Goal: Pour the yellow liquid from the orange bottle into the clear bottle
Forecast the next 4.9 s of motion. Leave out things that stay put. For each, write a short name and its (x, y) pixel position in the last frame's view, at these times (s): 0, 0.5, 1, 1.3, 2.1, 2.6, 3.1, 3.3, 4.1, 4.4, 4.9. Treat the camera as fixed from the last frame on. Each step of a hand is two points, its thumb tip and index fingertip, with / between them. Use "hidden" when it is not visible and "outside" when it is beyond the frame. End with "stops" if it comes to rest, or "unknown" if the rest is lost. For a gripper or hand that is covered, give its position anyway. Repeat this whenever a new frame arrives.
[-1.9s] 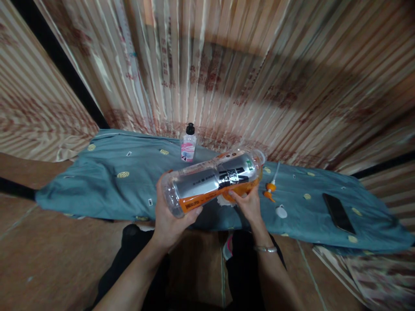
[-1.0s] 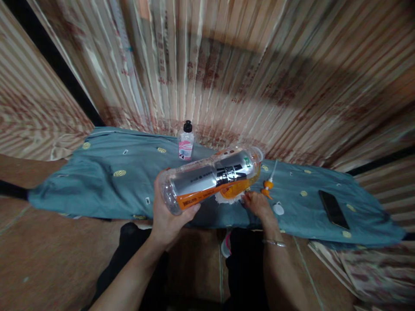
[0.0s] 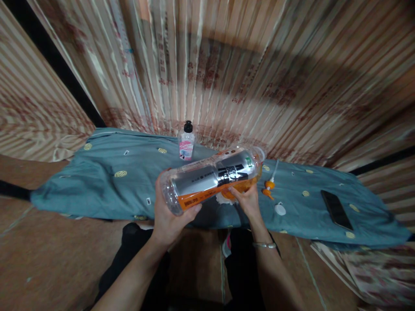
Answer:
left hand: (202, 203)/(174, 172) (203, 203)/(173, 171) (205, 207)/(171, 168) (205, 211)/(171, 169) (199, 208)/(168, 170) stops
right hand: (228, 185)/(243, 176) (228, 185)/(241, 180) (228, 185)/(238, 180) (228, 185)/(238, 180) (228, 185)/(239, 182) stops

